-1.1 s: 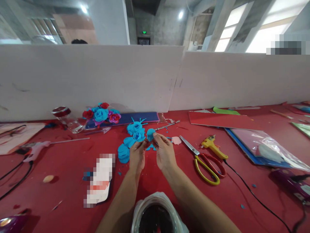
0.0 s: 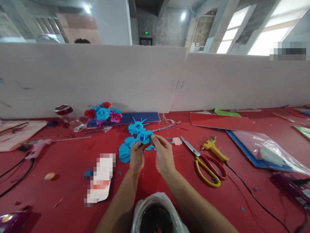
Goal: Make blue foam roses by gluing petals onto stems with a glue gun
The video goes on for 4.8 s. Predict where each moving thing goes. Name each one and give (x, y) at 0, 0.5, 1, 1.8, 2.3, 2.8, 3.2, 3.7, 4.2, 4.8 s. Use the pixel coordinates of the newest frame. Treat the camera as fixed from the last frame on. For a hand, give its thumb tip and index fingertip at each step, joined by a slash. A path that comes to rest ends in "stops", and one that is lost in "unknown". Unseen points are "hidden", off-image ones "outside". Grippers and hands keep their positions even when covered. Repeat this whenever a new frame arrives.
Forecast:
left hand: (150, 142)/(149, 138) (150, 142)/(150, 138) (148, 140)/(148, 138) (150, 143)/(150, 140) (151, 145)/(150, 144) (145, 139)/(145, 141) (149, 146)/(145, 144) (151, 146)/(148, 148) (148, 141)/(146, 144) (149, 141)/(149, 137)
right hand: (152, 136)/(151, 136) (155, 135)/(151, 138) (153, 138)/(152, 133) (148, 141)/(147, 136) (146, 142)/(145, 142) (167, 129)/(165, 127) (157, 136)/(156, 135) (152, 139)/(154, 133) (160, 134)/(158, 132) (147, 141)/(147, 140)

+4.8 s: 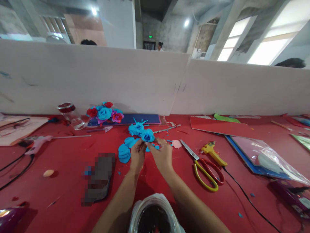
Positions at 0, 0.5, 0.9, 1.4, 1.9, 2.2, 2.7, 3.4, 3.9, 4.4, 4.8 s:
left hand: (150, 142)/(149, 139) (149, 143)/(148, 139) (145, 139)/(145, 138) (148, 143)/(147, 139) (148, 147)/(143, 129) (153, 145)/(152, 143) (149, 141)/(149, 139) (149, 141)/(149, 139) (148, 140)/(147, 141) stops
right hand: (148, 142)/(148, 142) (152, 140)/(150, 139) (151, 141)/(149, 140) (150, 143)/(148, 144) (153, 143)/(150, 143) (153, 142)/(150, 143) (151, 144)/(147, 141) (153, 142)/(148, 138) (158, 141)/(155, 139) (212, 150)/(211, 143) (211, 155)/(217, 151)

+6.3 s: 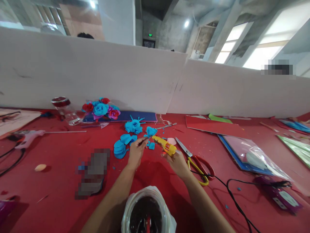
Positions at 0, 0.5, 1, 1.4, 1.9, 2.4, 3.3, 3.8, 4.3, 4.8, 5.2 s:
blue foam rose on a stem: (151, 132) (151, 132) (150, 132) (145, 130) (145, 129) (148, 132) (144, 134) (146, 134) (149, 138) (143, 137) (141, 141)
yellow glue gun: (166, 147) (166, 147) (164, 147) (193, 141) (199, 150) stops
left hand: (149, 139)/(149, 138) (148, 140)/(149, 138) (148, 139)/(148, 137) (146, 138)/(145, 136) (146, 139)/(145, 140) (142, 138)/(142, 136) (142, 138)/(142, 139) (147, 141)/(147, 137) (149, 145)/(148, 136) (146, 144)/(146, 140) (146, 144)/(144, 141)
right hand: (164, 153)/(162, 152) (163, 153)/(162, 152) (161, 153)/(161, 152) (190, 144)/(193, 141) (150, 138)/(147, 139) (147, 139)/(147, 144) (144, 142)/(145, 146) (146, 143)/(144, 143) (149, 141)/(145, 144) (145, 143)/(143, 147) (145, 144)/(142, 146)

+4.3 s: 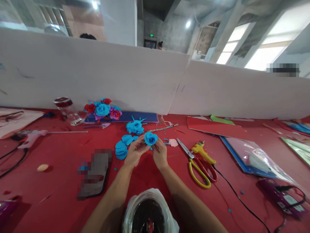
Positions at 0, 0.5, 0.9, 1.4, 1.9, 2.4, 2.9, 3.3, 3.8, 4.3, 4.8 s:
blue foam rose on a stem: (151, 139) (145, 139) (143, 142) (137, 138) (139, 139) (134, 134) (138, 141) (139, 138) (144, 134) stops
left hand: (151, 146)/(150, 137) (148, 146)/(148, 142) (148, 145)/(146, 142) (143, 140)/(141, 139) (143, 140)/(142, 140) (142, 138)/(140, 138) (142, 141)/(140, 144) (145, 140)/(144, 140) (146, 144)/(146, 141) (146, 142)/(146, 142) (144, 140)/(144, 141)
right hand: (151, 142)/(147, 145) (147, 144)/(144, 148) (147, 145)/(144, 148) (152, 142)/(149, 142) (147, 140)/(145, 141) (185, 125)/(184, 128) (207, 130)/(204, 125) (149, 144)/(145, 138) (146, 144)/(144, 144) (145, 145)/(144, 146) (145, 147)/(142, 147)

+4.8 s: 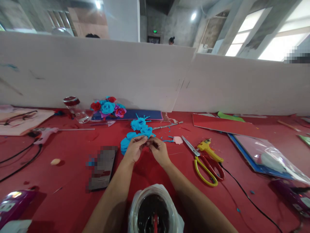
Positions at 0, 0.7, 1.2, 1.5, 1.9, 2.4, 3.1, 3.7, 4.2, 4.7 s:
blue foam rose on a stem: (147, 131) (148, 131) (147, 136) (148, 139) (151, 136) (150, 132) (150, 132) (151, 131) (144, 135) (142, 136)
left hand: (148, 137)/(148, 138) (151, 140)/(149, 137) (153, 142)/(151, 138) (153, 143)/(152, 139) (152, 139)/(154, 137) (151, 140)/(150, 137) (141, 138)/(143, 147) (144, 142)/(144, 136) (148, 141)/(149, 140) (143, 140)/(144, 143)
right hand: (149, 144)/(147, 144) (151, 142)/(148, 142) (152, 144)/(147, 144) (153, 144)/(149, 144) (153, 141)/(150, 142) (151, 143)/(149, 143) (150, 143)/(147, 144) (150, 143)/(147, 143) (148, 144)/(145, 145) (162, 135)/(159, 138)

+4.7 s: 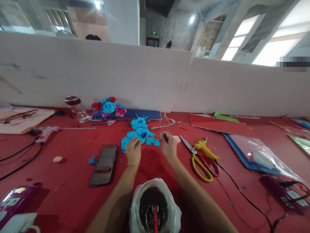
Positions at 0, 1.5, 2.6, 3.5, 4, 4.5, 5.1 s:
blue foam rose on a stem: (142, 134) (151, 137) stops
yellow glue gun: (205, 148) (205, 148) (205, 148) (202, 145) (216, 138) (172, 152) (171, 154)
small blue foam piece: hidden hidden (142, 143) (154, 146) (155, 153) stops
left hand: (143, 138)/(144, 142) (133, 136)/(135, 134) (142, 136)/(139, 136) (153, 144)/(151, 143) (154, 150)/(152, 148) stops
right hand: (162, 134)/(158, 137) (146, 133)/(146, 135) (143, 137)/(143, 136) (203, 149)/(205, 143) (210, 144)/(214, 144) (170, 158)/(170, 158) (168, 160)/(171, 159)

